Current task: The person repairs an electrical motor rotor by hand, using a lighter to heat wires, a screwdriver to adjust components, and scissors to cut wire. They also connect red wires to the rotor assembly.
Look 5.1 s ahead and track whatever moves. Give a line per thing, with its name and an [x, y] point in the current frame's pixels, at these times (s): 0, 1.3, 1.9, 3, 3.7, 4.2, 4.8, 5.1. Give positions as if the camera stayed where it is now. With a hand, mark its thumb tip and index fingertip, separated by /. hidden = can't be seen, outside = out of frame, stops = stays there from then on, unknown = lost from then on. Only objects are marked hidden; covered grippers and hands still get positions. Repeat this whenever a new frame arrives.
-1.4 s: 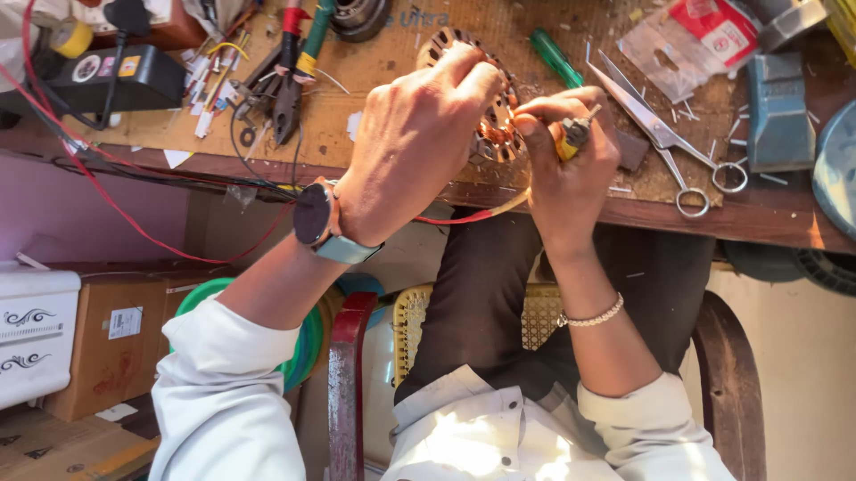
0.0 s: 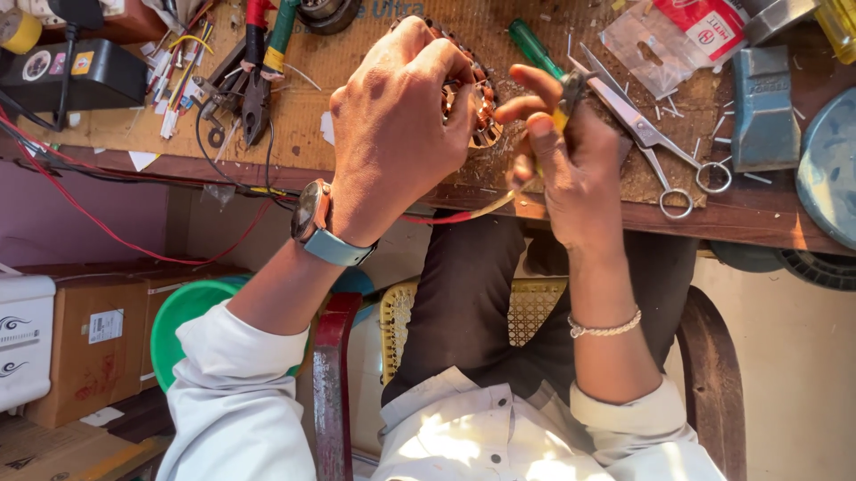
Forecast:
round motor rotor with copper windings: [455, 86] [448, 84] [447, 87] [441, 78] [441, 82] [444, 84] [450, 86] [443, 106]
yellow taped lighter tool with red wire: [564, 110] [555, 96] [528, 104] [524, 108] [526, 108] [526, 109] [535, 107] [549, 115]
left hand: [468, 86]/[458, 80] [476, 86]/[470, 77] [485, 91]/[468, 87] [481, 89]/[466, 86] [480, 97]/[467, 86] [481, 99]/[468, 88] [482, 97]/[474, 84] [368, 93]/[368, 72]
right hand: [537, 116]/[521, 70] [558, 106]/[534, 97] [531, 114]/[516, 105] [525, 120]/[515, 108] [526, 120]/[514, 110] [526, 121]/[514, 110] [531, 117]/[517, 105] [544, 120]/[534, 103]

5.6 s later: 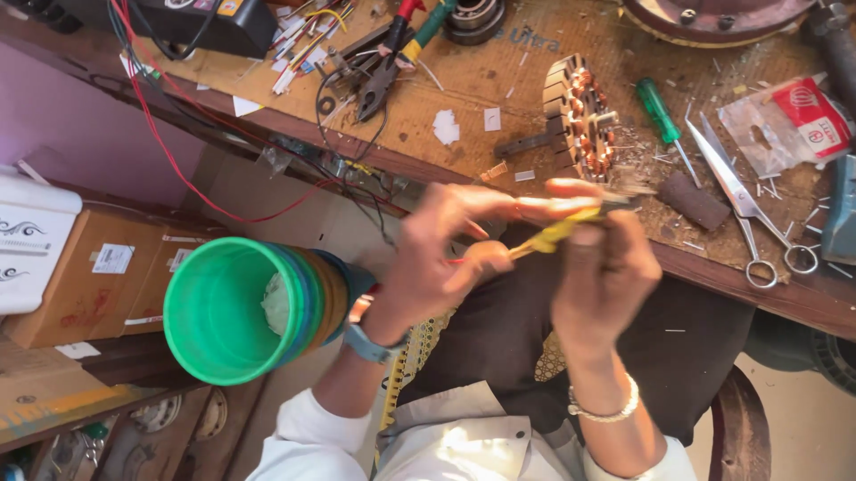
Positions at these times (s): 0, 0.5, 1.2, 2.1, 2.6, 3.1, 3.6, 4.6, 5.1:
round motor rotor with copper windings: [578, 123] [578, 123] [578, 123] [578, 123] [578, 123] [566, 146] [576, 147] [565, 149] [566, 154]
yellow taped lighter tool with red wire: [575, 223] outside outside outside hidden hidden hidden hidden hidden
thin piece of solder wire: hidden hidden hidden hidden hidden hidden [591, 194] [577, 213] [578, 216]
left hand: [507, 254]/[506, 206] outside outside outside [514, 140]/[518, 121] [566, 193]/[527, 122] [552, 207]/[503, 135] [539, 218]/[488, 137] [538, 222]/[488, 141]
right hand: [590, 222]/[567, 198] [635, 226]/[618, 219] [727, 198]/[707, 197] [733, 185]/[711, 188] [726, 193]/[700, 201] [597, 210]/[594, 193] [591, 191]/[592, 195] [583, 204]/[596, 213] [589, 206]/[603, 217]

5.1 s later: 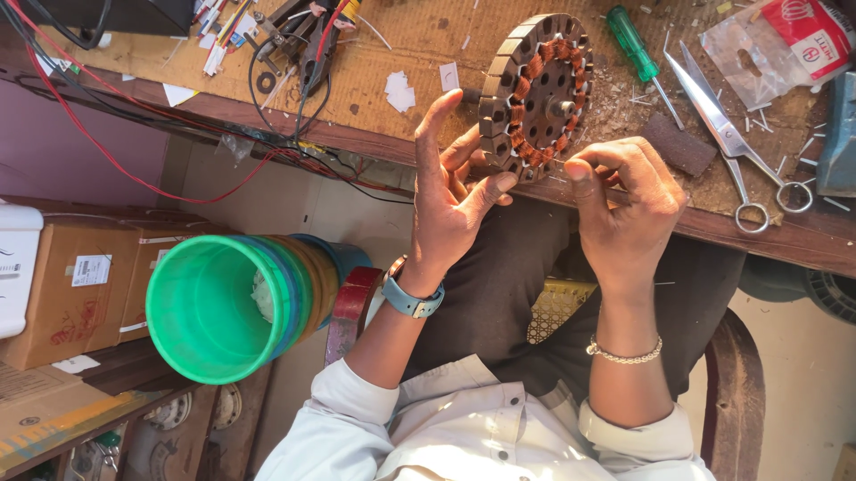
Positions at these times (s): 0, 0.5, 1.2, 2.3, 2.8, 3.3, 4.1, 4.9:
round motor rotor with copper windings: [538, 99] [547, 94] hidden [575, 79] [558, 83] [563, 67] [566, 73] [567, 75]
thin piece of solder wire: [556, 166] [574, 171] hidden hidden hidden hidden hidden hidden
left hand: [514, 178]/[452, 94] [482, 140]/[425, 70] unknown
right hand: [566, 153]/[583, 164] [580, 148]/[591, 162] [633, 137]/[616, 154] [618, 142]/[608, 148] [617, 142]/[611, 146] [610, 136]/[605, 144] [607, 53]/[616, 45] [608, 58]/[623, 61]

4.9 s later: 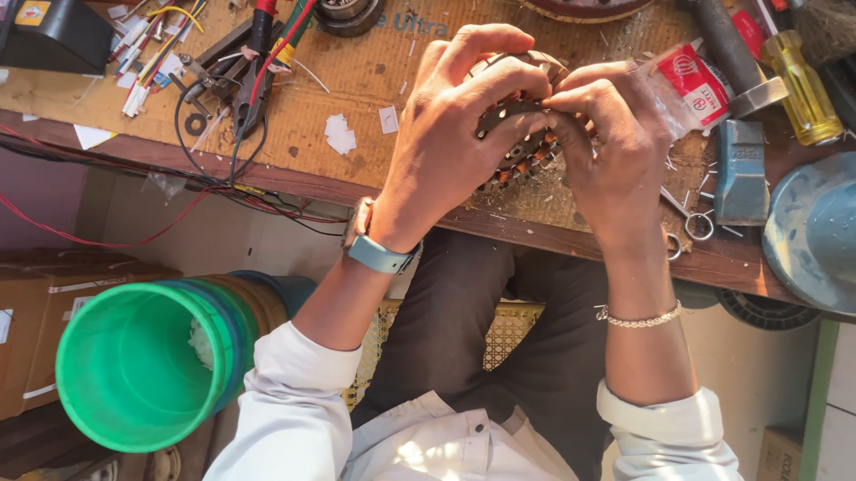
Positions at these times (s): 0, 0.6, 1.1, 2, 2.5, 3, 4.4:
round motor rotor with copper windings: [511, 120] [516, 121] [518, 118] [527, 118] [534, 126] [530, 127] [509, 121]
left hand: [538, 124]/[535, 92] [538, 121]/[544, 98] [522, 113]/[534, 75] [497, 120]/[539, 49] [491, 122]/[533, 63] [493, 125]/[534, 65] [497, 120]/[503, 59]
right hand: [544, 106]/[557, 109] [545, 116]/[558, 109] [561, 114]/[568, 112] [560, 114]/[565, 106] [554, 109]/[568, 104] [550, 124]/[568, 100] [536, 114]/[537, 98]

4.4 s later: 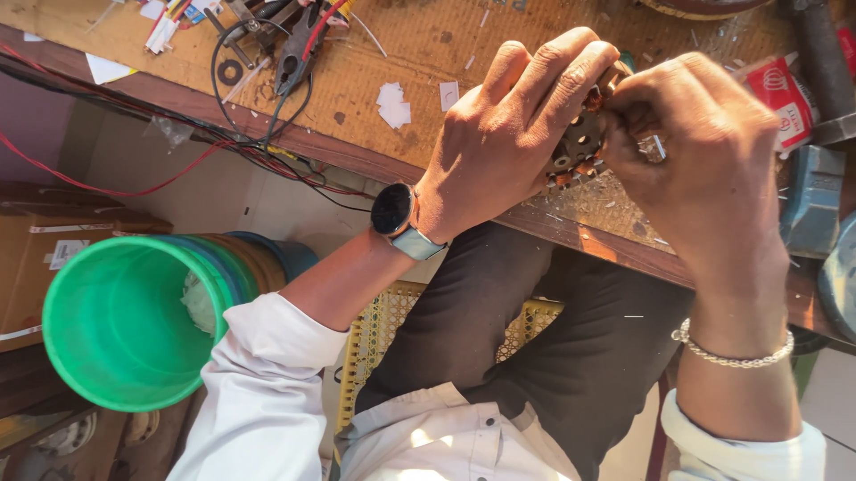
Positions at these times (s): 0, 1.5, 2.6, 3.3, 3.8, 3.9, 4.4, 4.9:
green-handled screwdriver: [627, 61] [627, 61] [804, 137] [691, 187] [677, 192] [674, 191] [659, 190] [637, 192]
left hand: [558, 118]/[594, 54] [575, 112]/[596, 58] [545, 130]/[609, 52] [562, 151]/[619, 43] [553, 148]/[607, 40] [551, 146]/[600, 41] [552, 145]/[598, 48] [548, 137]/[597, 43]
right hand: [614, 121]/[626, 105] [718, 165]/[726, 164] [823, 157]/[785, 137] [648, 151]/[696, 156] [642, 159]/[691, 165] [640, 163]/[690, 164] [623, 167]/[676, 160] [600, 164]/[643, 154]

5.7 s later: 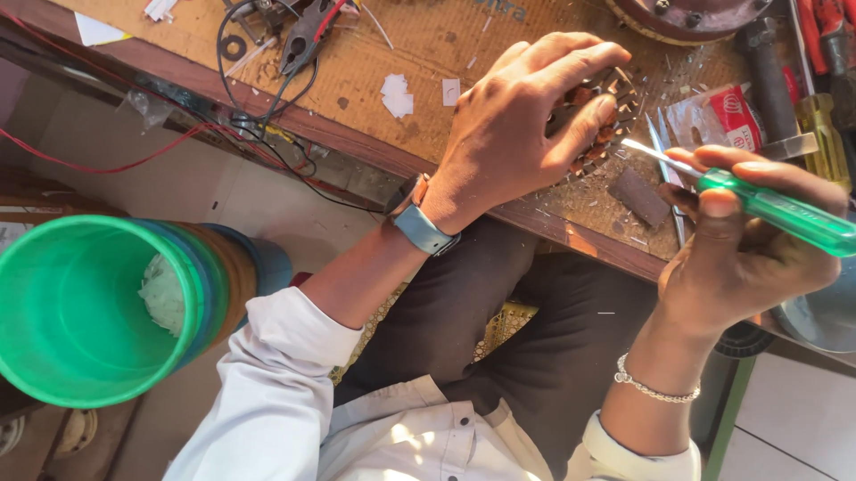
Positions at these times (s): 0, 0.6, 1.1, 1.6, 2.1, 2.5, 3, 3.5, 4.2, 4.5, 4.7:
round motor rotor with copper windings: [588, 118] [597, 120] [607, 120] [605, 122] [603, 122] [602, 125] [603, 120] [596, 115] [592, 115] stops
green-handled screwdriver: [749, 199] [773, 206] [762, 221] [758, 220] [768, 191] [765, 178] [732, 150] [702, 145] [684, 156] [703, 159] [690, 157]
left hand: [604, 110]/[620, 51] [612, 98]/[624, 50] [616, 125]/[643, 57] [592, 107]/[643, 49] [612, 87]/[636, 47] [591, 113]/[641, 59] [586, 112]/[641, 51] [584, 107]/[639, 37] [584, 107]/[636, 40] stops
right hand: [717, 183]/[750, 166] [746, 197]/[762, 179] [741, 208]/[744, 194] [740, 208]/[737, 195] [743, 179]/[739, 167] [741, 163]/[743, 152] [685, 127]/[723, 129] [640, 125]/[693, 117] [619, 133]/[674, 127] [635, 135]/[697, 126] [620, 133]/[678, 127]

